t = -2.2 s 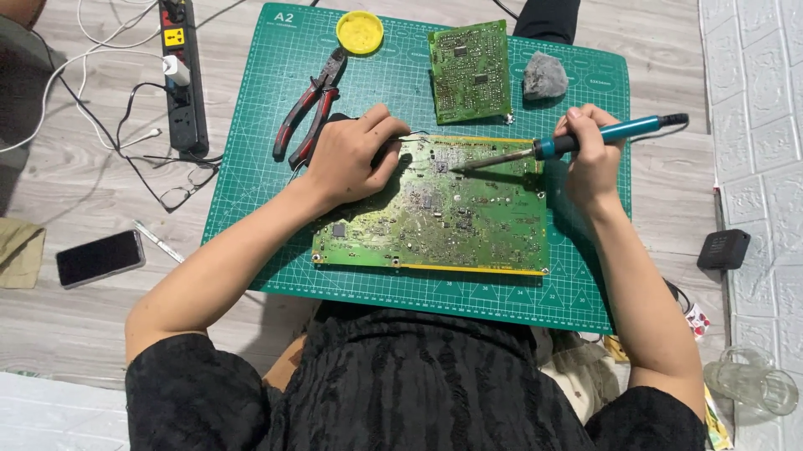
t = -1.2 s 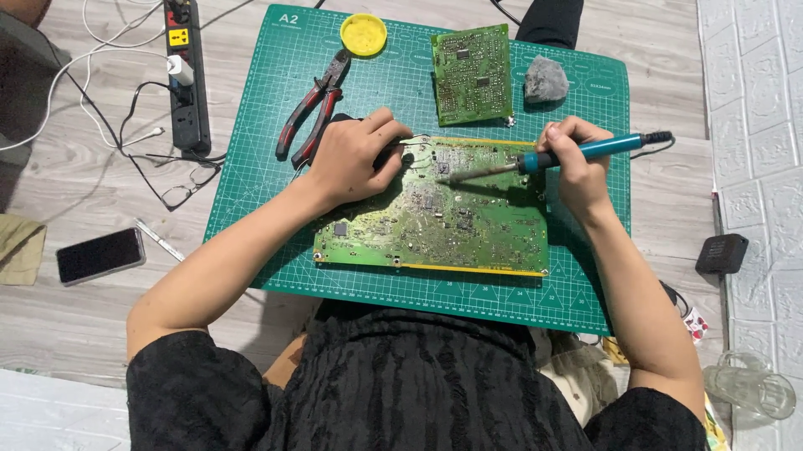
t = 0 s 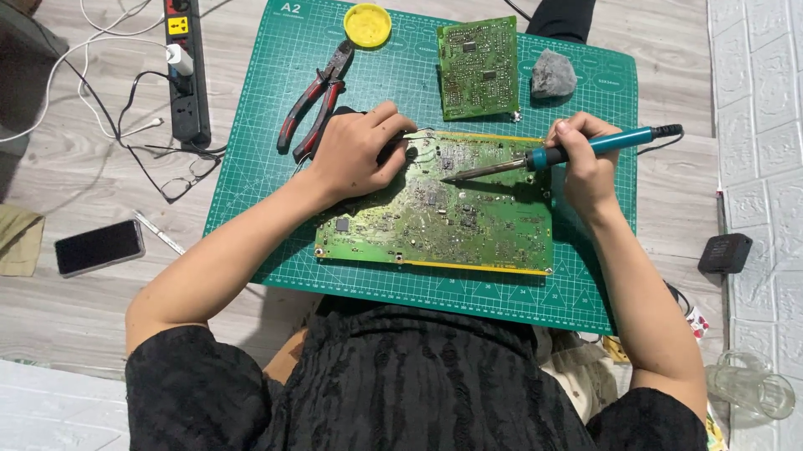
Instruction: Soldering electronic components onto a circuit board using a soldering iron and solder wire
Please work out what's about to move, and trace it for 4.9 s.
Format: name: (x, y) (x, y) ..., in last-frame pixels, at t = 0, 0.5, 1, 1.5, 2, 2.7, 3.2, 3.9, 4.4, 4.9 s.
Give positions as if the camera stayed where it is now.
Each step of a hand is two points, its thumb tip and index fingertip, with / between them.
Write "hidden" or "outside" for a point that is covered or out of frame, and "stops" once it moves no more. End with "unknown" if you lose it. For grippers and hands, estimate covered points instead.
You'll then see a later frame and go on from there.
teal soldering iron: (556, 155) (557, 152) (550, 158) (544, 163) (550, 160) (540, 163) (548, 168) (539, 180) (537, 171) (538, 179)
right hand: (560, 120)/(559, 148) (561, 119)/(558, 146) (549, 125)/(551, 152) (543, 129)/(546, 156) (548, 127)/(552, 154) (537, 132)/(542, 157) (542, 146)/(552, 127) (535, 161)/(543, 185) (537, 145)/(546, 185) (534, 150)/(543, 186)

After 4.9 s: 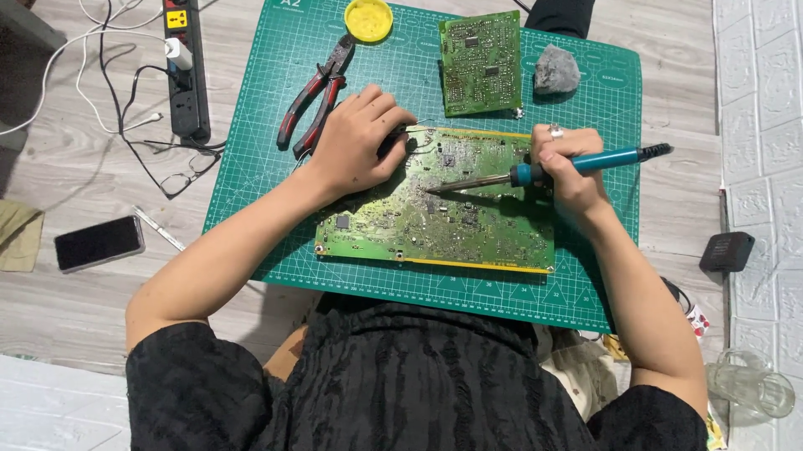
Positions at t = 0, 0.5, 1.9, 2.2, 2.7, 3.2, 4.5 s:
teal soldering iron: (541, 173) (562, 160) (563, 155) (563, 155) (563, 157) (561, 155) (549, 157)
thin curved metal tweezers: (409, 129) (413, 167) (420, 181) (421, 181) (419, 175) (418, 175) (419, 162)
left hand: (405, 133)/(410, 122) (407, 163)/(407, 161) (433, 179)/(422, 180) (434, 176)/(423, 178) (423, 166)/(412, 169) (423, 169)/(417, 170) (420, 156)/(415, 157)
right hand: (537, 144)/(545, 180) (562, 135)/(563, 169) (563, 130)/(560, 166) (562, 131)/(559, 167) (563, 131)/(561, 166) (562, 128)/(559, 164) (546, 130)/(552, 165)

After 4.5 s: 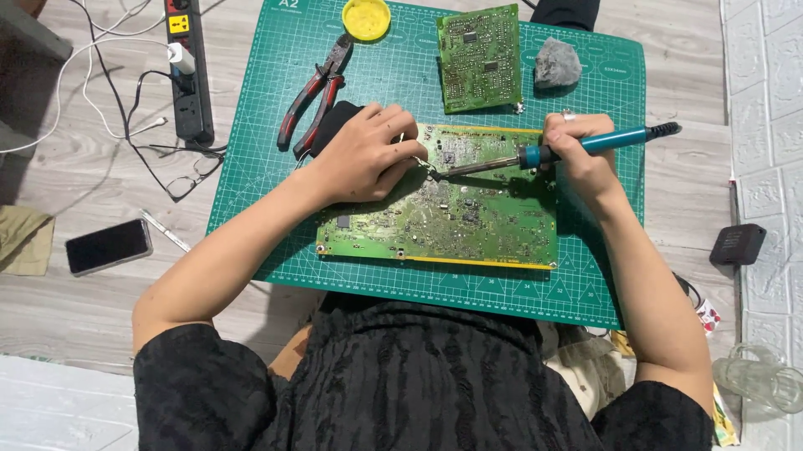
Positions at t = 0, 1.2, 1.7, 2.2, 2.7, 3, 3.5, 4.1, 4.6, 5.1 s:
teal soldering iron: (550, 153) (556, 148) (568, 144) (561, 143) (558, 145) (561, 144) stops
right hand: (546, 126)/(554, 161) (557, 123)/(555, 159) (570, 120)/(564, 153) (561, 122)/(555, 154) (558, 121)/(550, 154) (561, 123)/(554, 154) (570, 120)/(561, 153) stops

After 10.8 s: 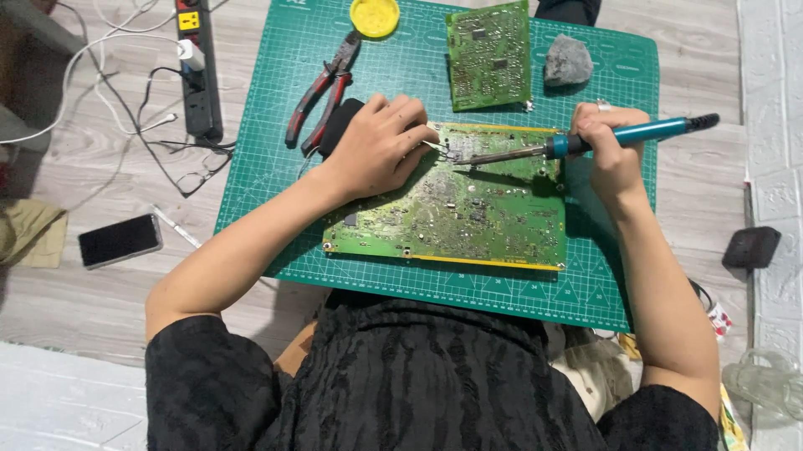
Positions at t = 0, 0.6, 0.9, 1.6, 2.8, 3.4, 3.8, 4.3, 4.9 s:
thin curved metal tweezers: (428, 144) (426, 142) (426, 144) (402, 168) (409, 167) (410, 168) (407, 160) (403, 174) (403, 173)
left hand: (428, 141)/(426, 139) (430, 135)/(428, 137) (429, 138)/(425, 138) (396, 169)/(393, 163) (412, 165)/(406, 164) (415, 164)/(414, 163) (414, 160)/(407, 156) (413, 173)/(399, 172) (404, 175)/(397, 166)
right hand: (579, 113)/(577, 148) (582, 114)/(576, 147) (583, 114)/(577, 147) (586, 116)/(579, 149) (577, 122)/(567, 156) (573, 120)/(567, 155) (569, 120)/(563, 156) (575, 117)/(568, 153) (574, 118)/(569, 153)

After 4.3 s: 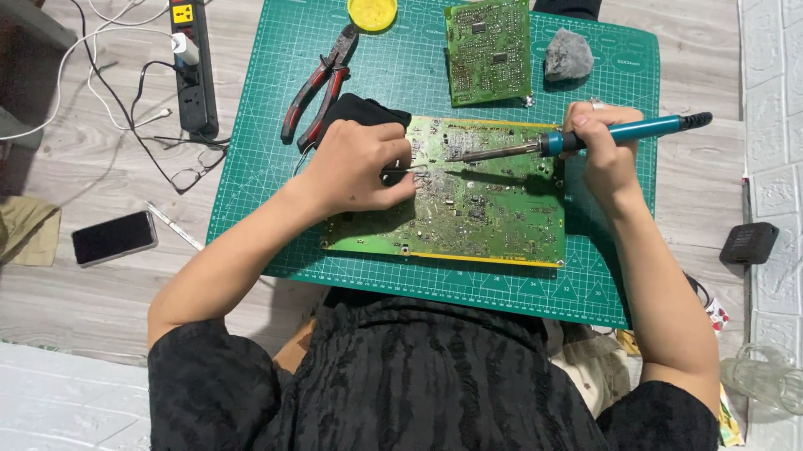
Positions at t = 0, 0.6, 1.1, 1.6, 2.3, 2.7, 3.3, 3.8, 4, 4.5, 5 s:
teal soldering iron: (572, 140) (573, 141) (573, 138) (568, 145) (569, 142) (569, 141) (575, 139) (579, 139) (580, 139) (590, 135) (585, 132)
thin curved metal tweezers: (400, 170) (400, 169) (398, 165) (409, 160) (382, 130) (382, 131) (387, 131) (406, 141) (407, 142) (417, 139) (421, 144)
left hand: (411, 170)/(396, 169) (402, 171)/(395, 162) (400, 166)/(392, 160) (412, 158)/(403, 157) (390, 131)/(376, 127) (387, 136)/(374, 132) (398, 134)/(389, 132) (411, 141)/(403, 141) (412, 140)/(408, 147) (408, 140)/(414, 145) (411, 146)/(414, 152)
right hand: (574, 112)/(567, 149) (573, 113)/(568, 149) (572, 113)/(568, 148) (571, 113)/(567, 151) (570, 115)/(565, 152) (571, 114)/(566, 150) (575, 110)/(567, 149) (581, 112)/(573, 150) (582, 113)/(573, 150) (593, 105)/(578, 144) (589, 105)/(573, 143)

